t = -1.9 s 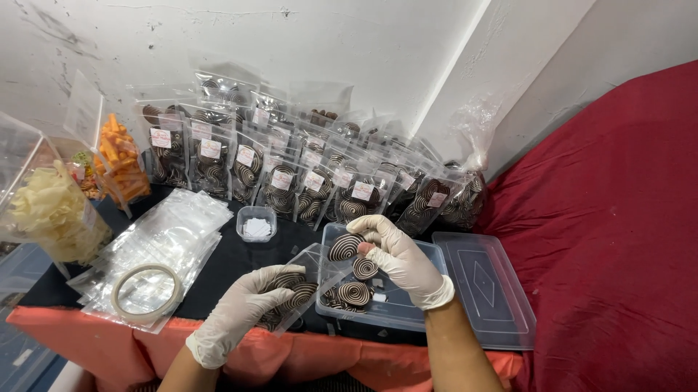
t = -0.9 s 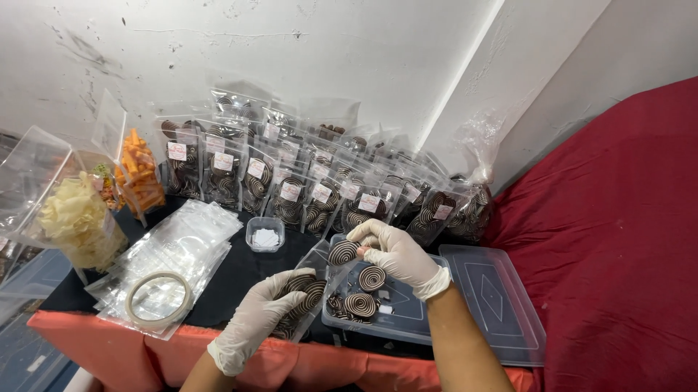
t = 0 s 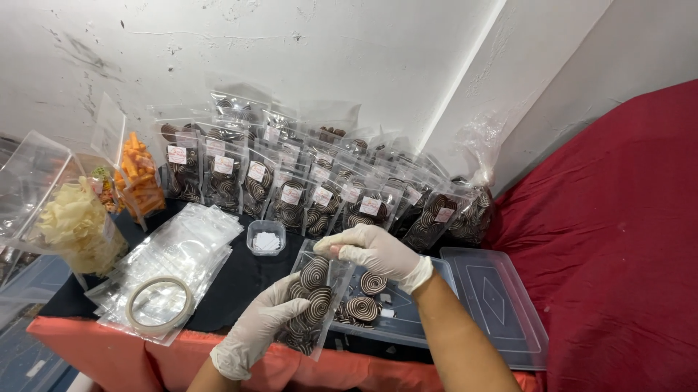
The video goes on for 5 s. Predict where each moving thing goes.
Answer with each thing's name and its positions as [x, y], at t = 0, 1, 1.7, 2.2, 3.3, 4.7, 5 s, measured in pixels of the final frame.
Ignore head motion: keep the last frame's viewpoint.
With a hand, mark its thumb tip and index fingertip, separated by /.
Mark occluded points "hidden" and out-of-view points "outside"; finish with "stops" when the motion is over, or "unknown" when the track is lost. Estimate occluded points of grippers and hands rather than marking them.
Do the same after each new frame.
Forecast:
clear zip bag of spiral cookies: [313, 297] [313, 288] [319, 291] [300, 302] [308, 307] [297, 304] [300, 310]
brown spiral cookie: [315, 272] [315, 266] [326, 267] [298, 280] [312, 286] hidden hidden
brown spiral cookie: [373, 282] [373, 282] [373, 282] [373, 282] [359, 251] [316, 271] [318, 285]
left hand: [307, 302]/[313, 273] [308, 325]/[320, 300] [306, 319]/[325, 298] [302, 299]/[310, 286] [312, 306]/[320, 296] [294, 298]/[304, 280] [284, 276]/[311, 275]
right hand: [333, 255]/[318, 250] [333, 252]/[328, 252] [352, 274]/[342, 273] [340, 261]/[323, 252] [367, 246]/[356, 235] [326, 261]/[315, 256] [325, 278]/[321, 274]

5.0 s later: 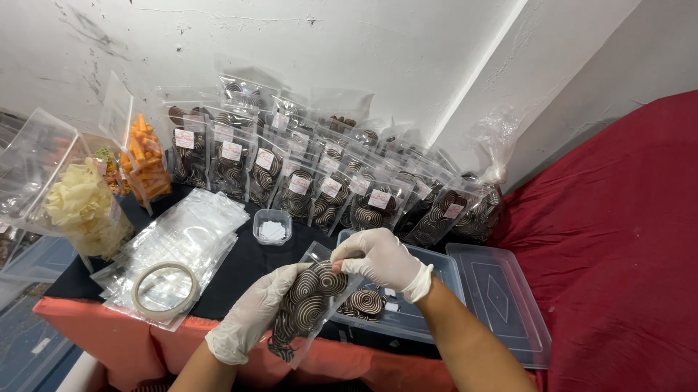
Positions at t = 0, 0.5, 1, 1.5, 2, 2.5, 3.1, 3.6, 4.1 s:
clear zip bag of spiral cookies: [310, 302] [312, 295] [326, 262] [312, 246] [300, 237] [305, 240] [327, 264] [339, 298] [323, 275]
brown spiral cookie: [329, 278] [330, 267] [350, 239] [342, 236] [336, 234] hidden hidden hidden [339, 240]
left hand: [294, 267]/[320, 267] [312, 293]/[314, 271] [298, 313]/[303, 279] [284, 267]/[287, 262] [272, 254]/[272, 247] [283, 266]/[281, 257] [302, 292]/[319, 257] [324, 312]/[344, 282] [321, 290]/[328, 259]
right hand: [335, 271]/[332, 267] [339, 250]/[329, 248] [350, 229]/[346, 223] [347, 223]/[348, 222] [341, 227]/[343, 222] [345, 254]/[339, 234] [360, 259]/[348, 249] [361, 275]/[352, 275] [354, 244]/[352, 229]

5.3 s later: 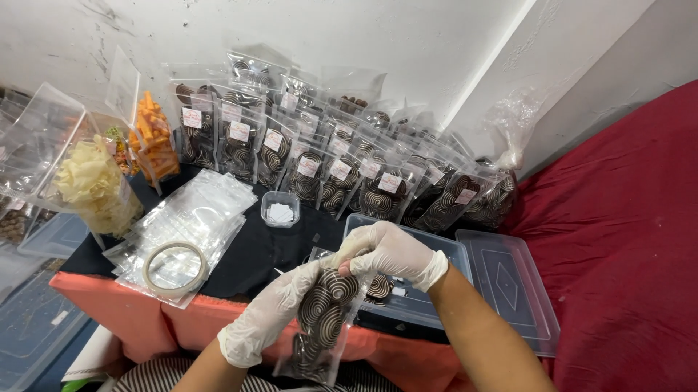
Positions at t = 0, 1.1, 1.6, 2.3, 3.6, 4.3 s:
clear zip bag of spiral cookies: [324, 316] [327, 304] [322, 294] [334, 314] [329, 323] [321, 303]
brown spiral cookie: [340, 285] [349, 285] [351, 266] [383, 273] [344, 299] [329, 291]
left hand: [318, 264]/[346, 257] [335, 314]/[342, 277] [328, 300]/[329, 269] [329, 306]/[340, 294] [317, 299]/[336, 288] [309, 291]/[325, 270]
right hand: [340, 275]/[336, 267] [358, 284]/[355, 275] [359, 262]/[362, 264] [401, 258]/[400, 264] [365, 259]/[344, 275] [345, 279]/[346, 283]

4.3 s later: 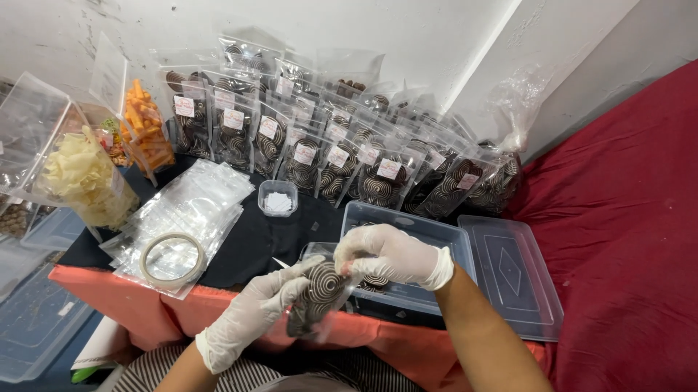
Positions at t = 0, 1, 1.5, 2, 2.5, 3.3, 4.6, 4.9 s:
clear zip bag of spiral cookies: [317, 294] [278, 306] [278, 315] [284, 311] [281, 316] [286, 307] [283, 273] [305, 256]
brown spiral cookie: [325, 281] [290, 289] [291, 298] [299, 292] [295, 296] [292, 290] [297, 257] [318, 242]
left hand: [304, 282]/[322, 260] [286, 270]/[296, 257] [291, 271]/[301, 266] [286, 270]/[285, 260] [291, 270]/[293, 271] [290, 262]/[293, 262] [284, 225]/[284, 222] [292, 261]/[289, 248]
right hand: [341, 269]/[342, 273] [305, 269]/[300, 259] [303, 280]/[300, 267] [309, 274]/[310, 276] [297, 278]/[294, 266] [313, 267]/[308, 270] [320, 238]/[318, 241] [342, 223]/[340, 230]

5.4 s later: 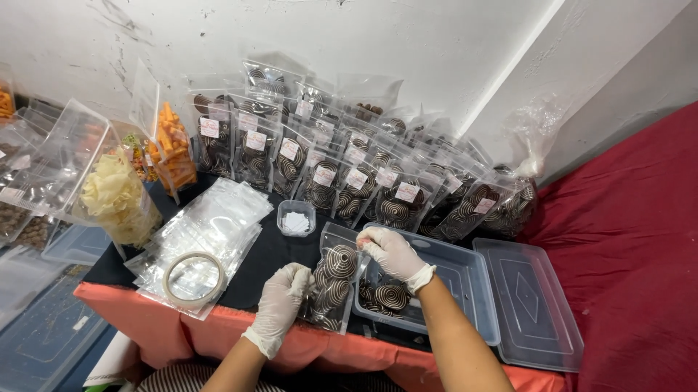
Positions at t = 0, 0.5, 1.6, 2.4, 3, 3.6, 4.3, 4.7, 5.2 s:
clear zip bag of spiral cookies: [332, 279] [330, 276] [323, 258] stops
brown spiral cookie: [340, 261] [335, 261] hidden hidden [333, 247] stops
roll of clear tape: [194, 279] [194, 279] [194, 279] [194, 279] [194, 279] [182, 276] [184, 269] hidden hidden
small white paper label: hidden hidden hidden [275, 252] [271, 274] stops
left hand: [306, 272]/[314, 278] [305, 262]/[310, 277] [331, 311]/[325, 273] [292, 319]/[299, 305] [227, 333]/[219, 336] [174, 301]/[184, 294] [180, 288]/[185, 285] [230, 272]/[220, 284] [254, 289]/[250, 286]
right hand: [361, 242]/[361, 250] [354, 240]/[350, 248] [297, 222]/[298, 225] [279, 249]/[279, 251] [246, 252]/[236, 247] [227, 262]/[208, 248] [228, 255]/[224, 253] [265, 261]/[267, 265] [284, 268]/[287, 268]

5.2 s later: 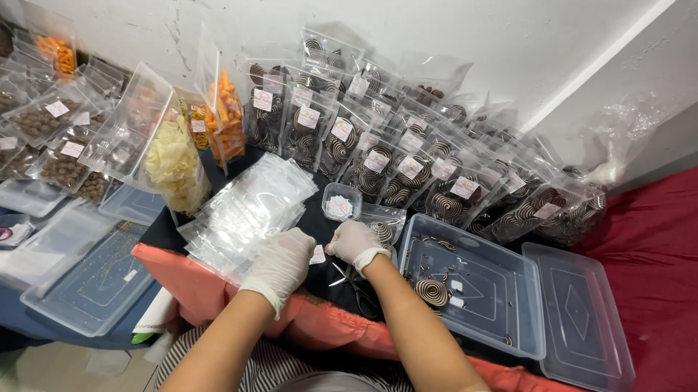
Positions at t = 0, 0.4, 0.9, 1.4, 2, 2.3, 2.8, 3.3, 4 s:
black-handled scissors: [351, 282] [351, 282] [351, 282] [351, 282] [351, 282] [354, 283] [349, 293] [361, 333] [388, 309]
left hand: [300, 269]/[295, 265] [306, 248]/[305, 253] [308, 248]/[297, 247] [315, 248]/[307, 249] [304, 251]/[293, 251] [304, 254]/[287, 261] [299, 255]/[277, 269] stops
right hand: [329, 251]/[331, 251] [328, 250]/[334, 250] [330, 252]/[335, 244] [327, 262]/[319, 261] [343, 260]/[326, 249] [364, 312]/[373, 307] [376, 320]/[360, 295] [386, 363]/[356, 298] [398, 335]/[395, 325]

